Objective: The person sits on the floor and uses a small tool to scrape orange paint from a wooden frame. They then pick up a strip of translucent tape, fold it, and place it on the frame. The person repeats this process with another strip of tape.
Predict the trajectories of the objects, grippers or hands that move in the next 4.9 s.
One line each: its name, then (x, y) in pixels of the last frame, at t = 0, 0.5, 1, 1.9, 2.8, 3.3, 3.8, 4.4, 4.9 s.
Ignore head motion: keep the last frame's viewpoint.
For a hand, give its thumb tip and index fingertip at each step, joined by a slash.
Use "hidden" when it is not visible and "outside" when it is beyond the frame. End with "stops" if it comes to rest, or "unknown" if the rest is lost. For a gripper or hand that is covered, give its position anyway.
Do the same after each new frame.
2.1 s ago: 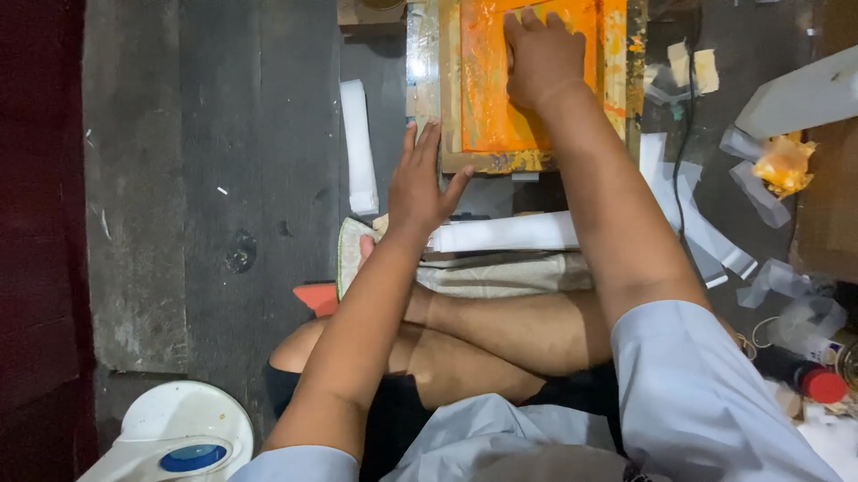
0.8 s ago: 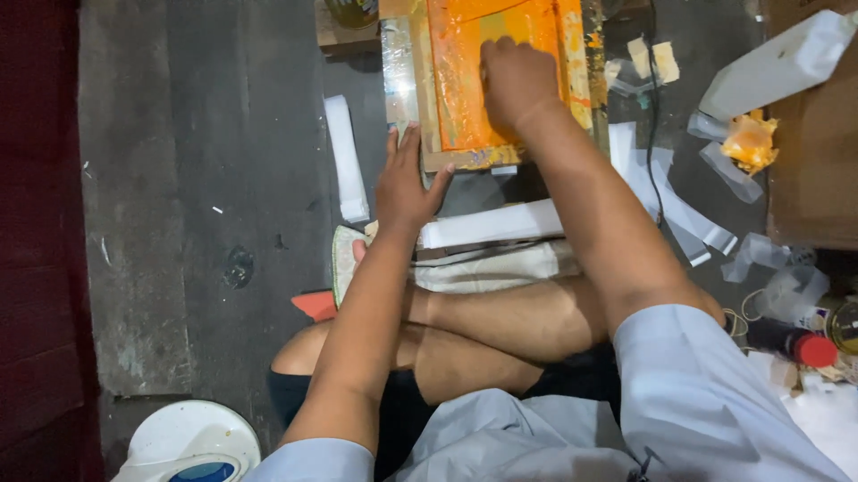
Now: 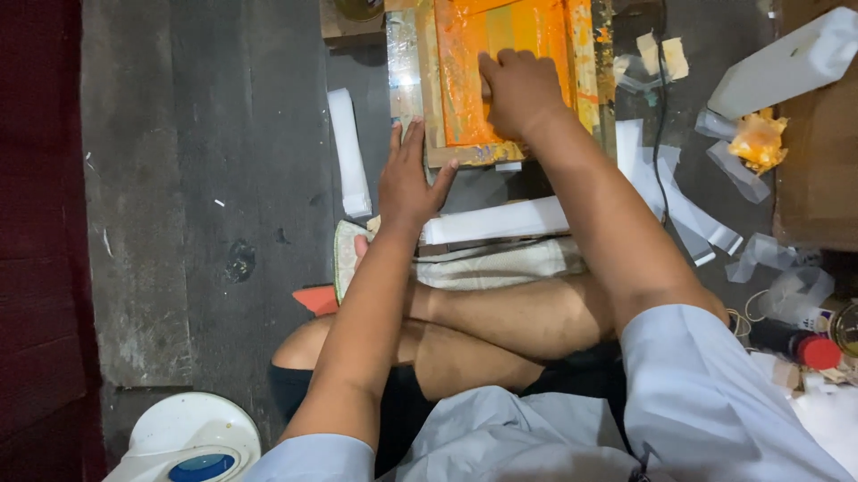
small wooden squeegee: (517, 83) (524, 134) (522, 33) (520, 121) (510, 60) (515, 85) (520, 129) (521, 60) (499, 69)
right hand: (496, 107)/(481, 58) (508, 154)/(494, 136) (504, 50)/(500, 47) (501, 145)/(494, 127) (492, 75)/(484, 66) (504, 109)/(490, 93) (501, 143)/(491, 143) (508, 76)/(494, 81) (489, 90)/(476, 85)

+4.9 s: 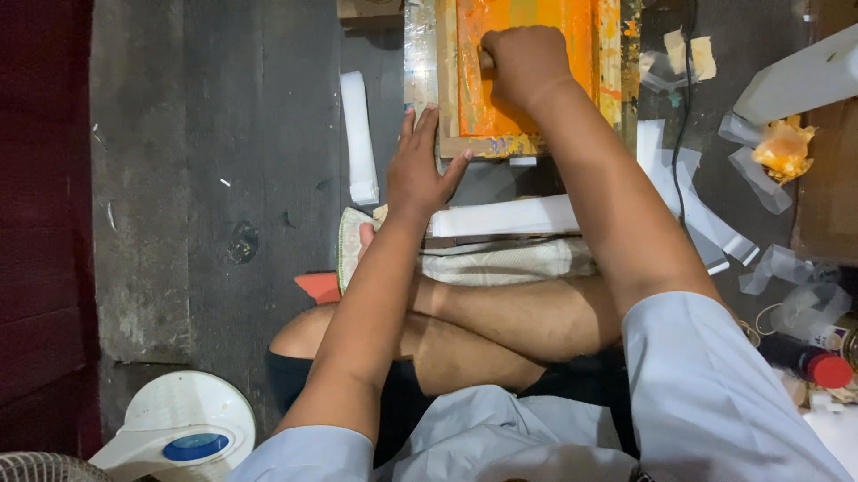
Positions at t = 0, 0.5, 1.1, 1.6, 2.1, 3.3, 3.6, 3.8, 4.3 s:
small wooden squeegee: (519, 58) (522, 130) (528, 17) (522, 117) (530, 83) (538, 124) (541, 39) (541, 45) (535, 130)
right hand: (507, 79)/(494, 73) (509, 144)/(499, 146) (513, 63)/(504, 54) (509, 137)/(499, 134) (520, 108)/(499, 113) (516, 141)/(506, 133) (522, 63)/(511, 22) (520, 69)/(507, 12) (508, 127)/(512, 137)

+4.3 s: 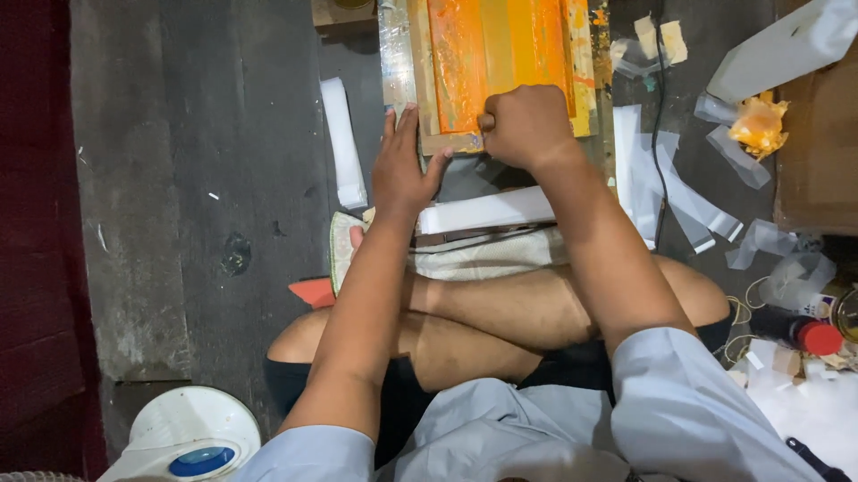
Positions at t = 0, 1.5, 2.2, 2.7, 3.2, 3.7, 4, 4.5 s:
small wooden squeegee: (517, 120) (515, 92) (507, 36) (516, 115) (508, 25) (508, 76) (516, 114) (509, 28)
right hand: (491, 119)/(496, 129) (500, 98)/(487, 103) (494, 69)/(482, 49) (512, 119)/(490, 121) (493, 29)/(492, 44) (493, 90)/(489, 87) (493, 115)/(500, 122) (483, 49)/(487, 48)

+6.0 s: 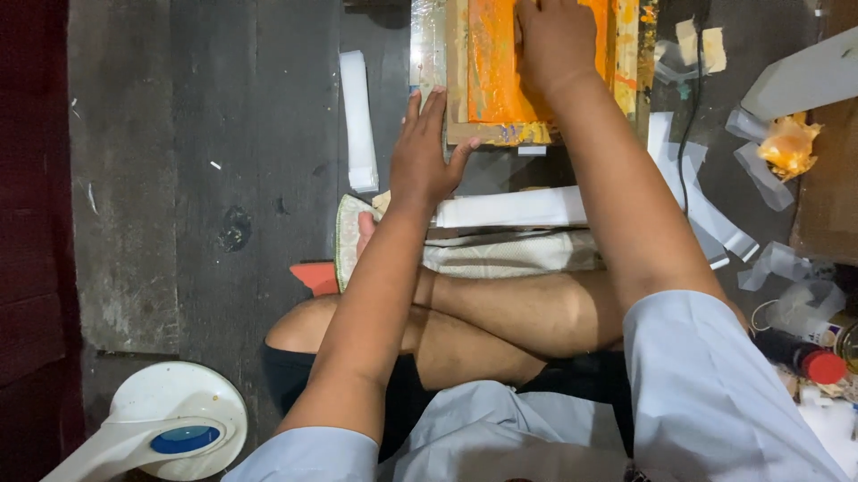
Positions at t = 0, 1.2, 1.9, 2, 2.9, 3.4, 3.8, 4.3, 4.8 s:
small wooden squeegee: (551, 24) (546, 22) (557, 61) (558, 18) (556, 104) (556, 21) (555, 102) (556, 9) (552, 75)
right hand: (531, 44)/(526, 32) (528, 40)/(521, 25) (528, 67)/(540, 68) (527, 60)/(534, 44) (528, 118)/(526, 113) (529, 46)/(522, 1) (536, 125)/(526, 120) (524, 27)/(528, 17) (530, 94)/(525, 95)

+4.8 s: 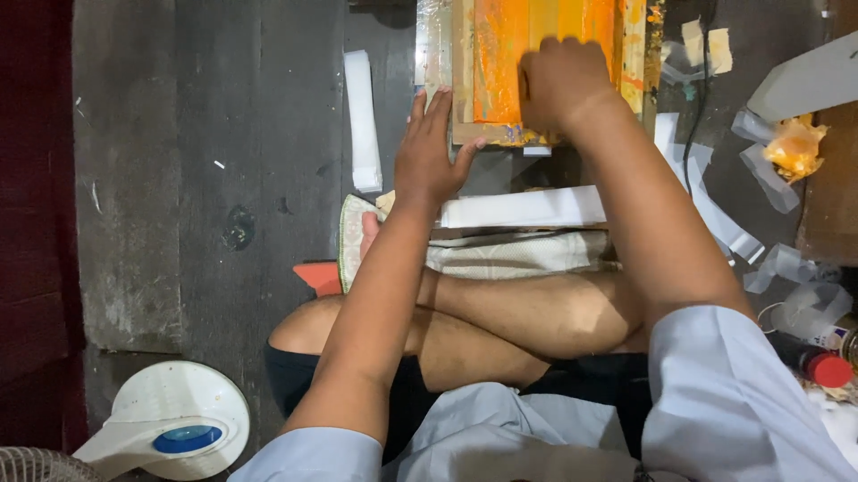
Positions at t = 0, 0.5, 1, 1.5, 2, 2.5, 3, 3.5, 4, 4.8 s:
wooden screen-printing frame with orange paint: (546, 46) (546, 46) (546, 46) (546, 46) (546, 46) (546, 46) (555, 34) (567, 31) (563, 9) outside
small wooden squeegee: (558, 78) (560, 35) (554, 114) (555, 30) (595, 105) (628, 95) (624, 92) (637, 81) (659, 15) (655, 10)
translucent tape strip: (536, 151) (536, 151) (536, 151) (536, 151) (536, 151) (536, 151) (536, 151) (536, 151) (536, 151) (550, 117)
left hand: (482, 137)/(449, 91) (482, 138)/(449, 93) (480, 138)/(449, 91) (479, 138)/(447, 92) (479, 137)/(449, 91) (484, 142)/(452, 95) (487, 140)/(450, 95) (489, 152)/(461, 101) (534, 172)/(544, 144) (519, 174)/(524, 162)
right hand: (536, 97)/(530, 98) (532, 57)/(534, 30) (533, 130)/(534, 134) (525, 52)/(529, 22) (591, 128)/(566, 89) (586, 147)/(602, 88) (584, 153)/(609, 85) (597, 132)/(640, 63) (620, 63)/(725, 6) (618, 63)/outside

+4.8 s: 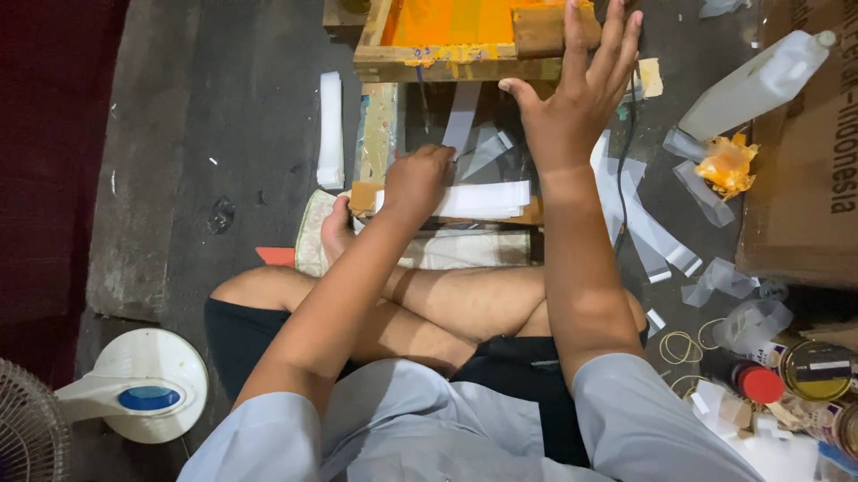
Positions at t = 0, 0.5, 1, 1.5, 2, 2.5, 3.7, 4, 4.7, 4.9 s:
wooden screen-printing frame with orange paint: (463, 16) (459, 32) (459, 49) (460, 54) stops
small wooden squeegee: (547, 29) (540, 61) (532, 91) (529, 101) stops
translucent tape strip: (463, 116) (451, 153) (436, 191) (411, 211) (420, 197) (429, 194) (455, 146) (451, 147) stops
left hand: (445, 168)/(451, 159) (409, 188)/(417, 175) (384, 204)/(386, 190) (370, 216)/(373, 202) (372, 208)/(369, 200) (389, 206)/(392, 199) (400, 180)/(397, 164) (396, 183)/(393, 167) (382, 180)/(383, 172) (375, 176)/(379, 174)
right hand: (508, 69)/(574, 8) (498, 106)/(543, 30) (494, 138)/(521, 64) (493, 151)/(512, 89) (488, 165)/(492, 114) (398, 220)/(405, 213) (497, 116)/(503, 124) (514, 116)/(513, 113) (521, 115)/(521, 107) (523, 116)/(521, 107)

